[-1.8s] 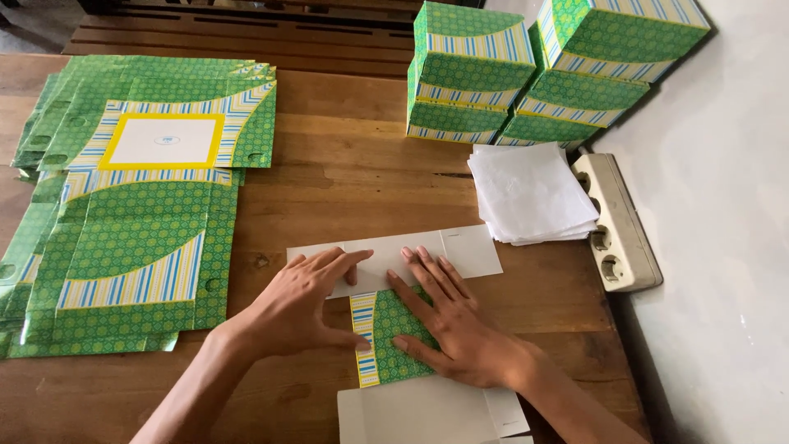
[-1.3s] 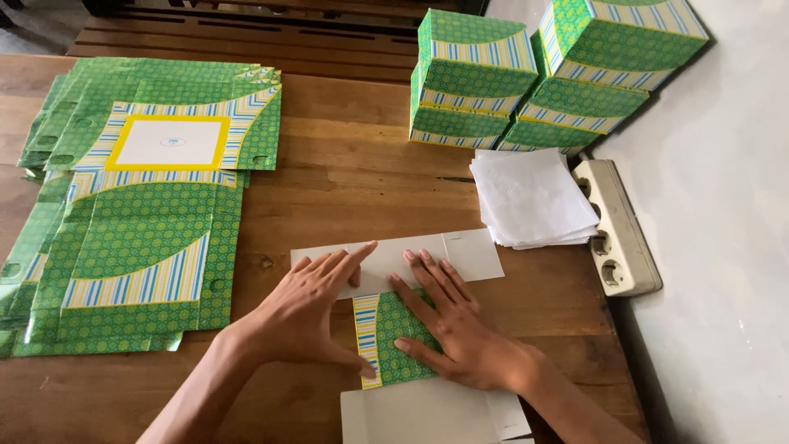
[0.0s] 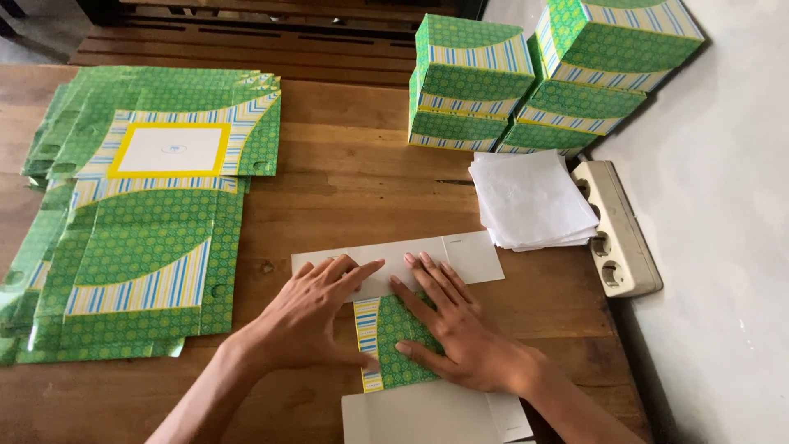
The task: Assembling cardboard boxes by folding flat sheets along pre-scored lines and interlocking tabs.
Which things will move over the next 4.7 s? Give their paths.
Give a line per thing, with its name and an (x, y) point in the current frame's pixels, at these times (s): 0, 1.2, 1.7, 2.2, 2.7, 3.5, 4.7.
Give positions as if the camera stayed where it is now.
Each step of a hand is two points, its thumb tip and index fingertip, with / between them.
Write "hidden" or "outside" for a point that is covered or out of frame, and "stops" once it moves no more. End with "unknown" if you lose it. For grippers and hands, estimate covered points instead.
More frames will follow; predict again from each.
green patterned cardboard box blank: (407, 358) (418, 353) (421, 328) (465, 312) (402, 287) (394, 311) (383, 335)
left hand: (378, 373)/(385, 263) (366, 329)/(363, 299) (311, 289)/(281, 209) (337, 263)/(411, 264) (323, 246)/(327, 240) (380, 298)/(374, 253) (406, 355)/(421, 284)
right hand: (399, 345)/(388, 277) (427, 343)/(422, 299) (432, 329)/(424, 351) (525, 328)/(484, 306) (513, 251)/(495, 252) (444, 294)/(438, 293) (437, 285)/(428, 259)

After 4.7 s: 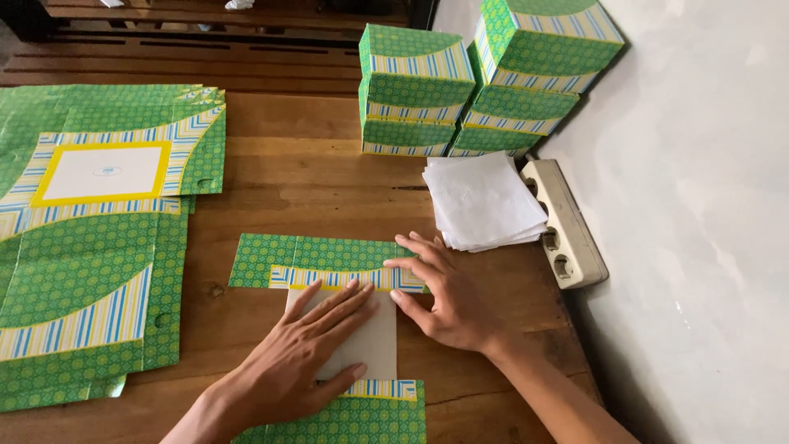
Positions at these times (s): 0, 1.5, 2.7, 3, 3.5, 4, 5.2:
green patterned cardboard box blank: (341, 352) (341, 354) (341, 354) (340, 354) (341, 355) (336, 355) (364, 362)
left hand: (365, 369)/(376, 296) (363, 356)/(378, 298) (361, 356)/(374, 303) (362, 355)/(374, 302) (361, 356)/(375, 303) (296, 323)/(319, 270) (311, 336)/(311, 291)
right hand: (394, 295)/(385, 269) (401, 285)/(390, 251) (383, 343)/(388, 251) (393, 293)/(385, 251) (383, 362)/(388, 251) (384, 325)/(374, 260) (359, 372)/(339, 314)

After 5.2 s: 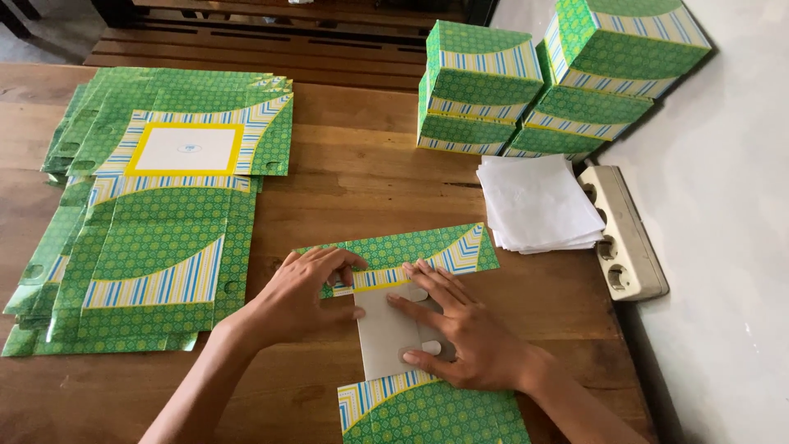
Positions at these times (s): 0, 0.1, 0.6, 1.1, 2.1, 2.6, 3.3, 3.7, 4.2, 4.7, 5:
left hand: (359, 317)/(362, 275) (366, 329)/(365, 272) (379, 394)/(383, 274) (364, 331)/(375, 266) (374, 382)/(379, 264) (373, 362)/(380, 254) (354, 306)/(375, 248) (369, 360)/(377, 259) (334, 320)/(382, 288) (344, 324)/(346, 305) (335, 302)/(326, 283)
right hand: (406, 356)/(389, 299) (405, 357)/(388, 298) (404, 357)/(389, 297) (406, 356)/(389, 297) (405, 358)/(390, 299) (405, 355)/(389, 296) (406, 355)/(389, 296) (405, 357)/(389, 297) (423, 333)/(408, 280) (461, 295)/(446, 272) (473, 275)/(464, 262)

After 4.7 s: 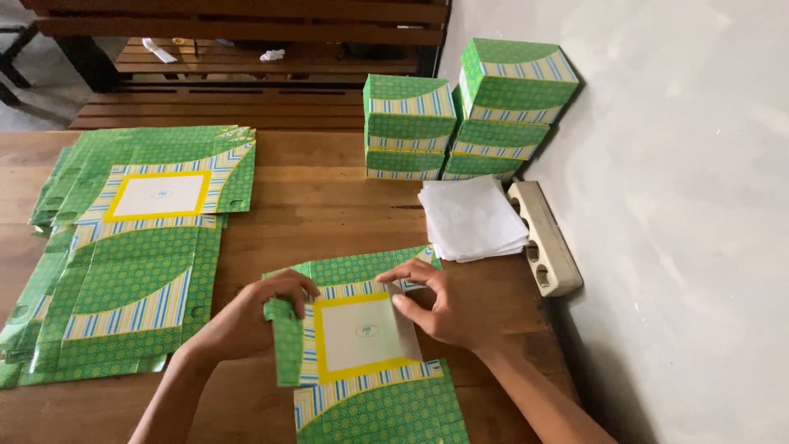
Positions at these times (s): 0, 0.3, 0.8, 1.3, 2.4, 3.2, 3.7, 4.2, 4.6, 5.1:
green patterned cardboard box blank: (367, 355) (340, 346) (293, 342) (215, 298) (347, 357) (347, 359) (351, 360) (337, 354) (318, 350) (305, 335)
left hand: (301, 337)/(301, 319) (283, 313)/(273, 296) (251, 305)/(241, 291) (223, 236)/(218, 237) (375, 380)/(375, 303) (332, 343)/(329, 278) (307, 318)/(309, 316) (331, 279)/(328, 292) (317, 297)/(324, 258) (400, 382)/(404, 294)
right hand: (394, 299)/(382, 281) (406, 281)/(400, 272) (365, 334)/(390, 348) (371, 307)/(352, 303) (425, 271)/(422, 285) (417, 291)/(404, 268) (420, 288)/(405, 267) (421, 288)/(409, 265) (409, 298)/(402, 277) (415, 280)/(405, 272)

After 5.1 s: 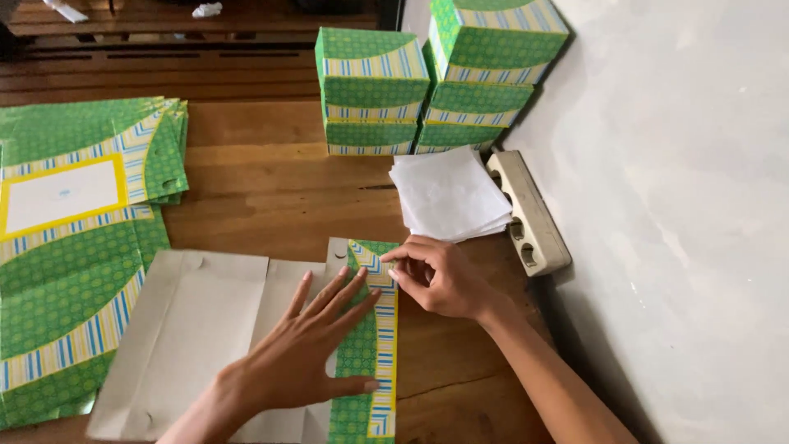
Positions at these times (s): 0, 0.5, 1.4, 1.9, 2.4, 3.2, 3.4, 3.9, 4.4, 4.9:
green patterned cardboard box blank: (265, 352) (242, 339) (243, 348) (243, 350) (243, 350) (242, 350) (241, 350) (237, 345) stops
left hand: (381, 388)/(380, 291) (357, 394)/(369, 295) (340, 437)/(369, 294) (337, 435)/(368, 299) (339, 435)/(369, 298) (339, 438)/(365, 293) (340, 438)/(375, 311) (344, 411)/(368, 329) (342, 341)/(366, 327) (328, 337)/(326, 336)
right hand: (391, 273)/(379, 266) (379, 298)/(352, 263) (350, 421)/(323, 276) (361, 385)/(343, 257) (382, 302)/(376, 228) (345, 430)/(311, 286) (353, 404)/(325, 272) (379, 308)/(373, 232) (351, 392)/(333, 263) (335, 440)/(306, 297)

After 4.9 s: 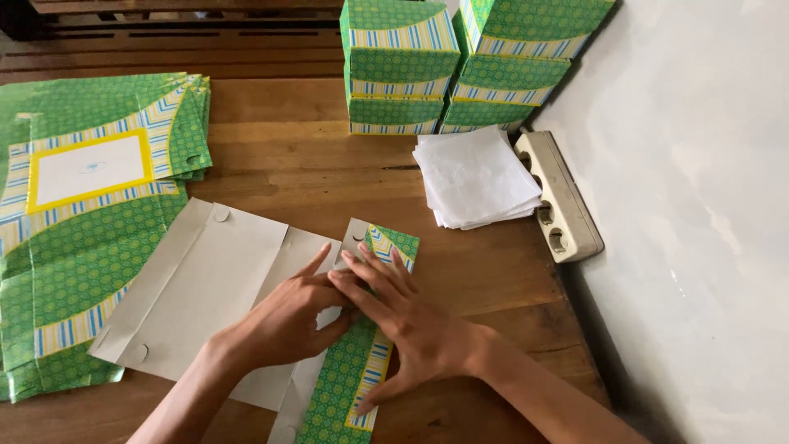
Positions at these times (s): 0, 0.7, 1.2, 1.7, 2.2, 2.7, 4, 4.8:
green patterned cardboard box blank: (265, 318) (258, 326) (287, 314) (297, 263) (264, 246) (277, 308) (256, 313) (252, 322)
left hand: (352, 316)/(350, 315) (319, 275)/(323, 242) (302, 274)/(312, 242) (53, 266)/(186, 256) (60, 277)/(122, 216) (311, 279)/(298, 222) (359, 343)/(359, 272) (359, 368)/(363, 300)
right hand: (360, 416)/(332, 274) (382, 337)/(334, 323) (411, 297)/(436, 293) (466, 242)/(485, 240) (445, 227)/(450, 218) (406, 273)/(399, 254) (399, 279)/(389, 265) (385, 322)/(407, 281)

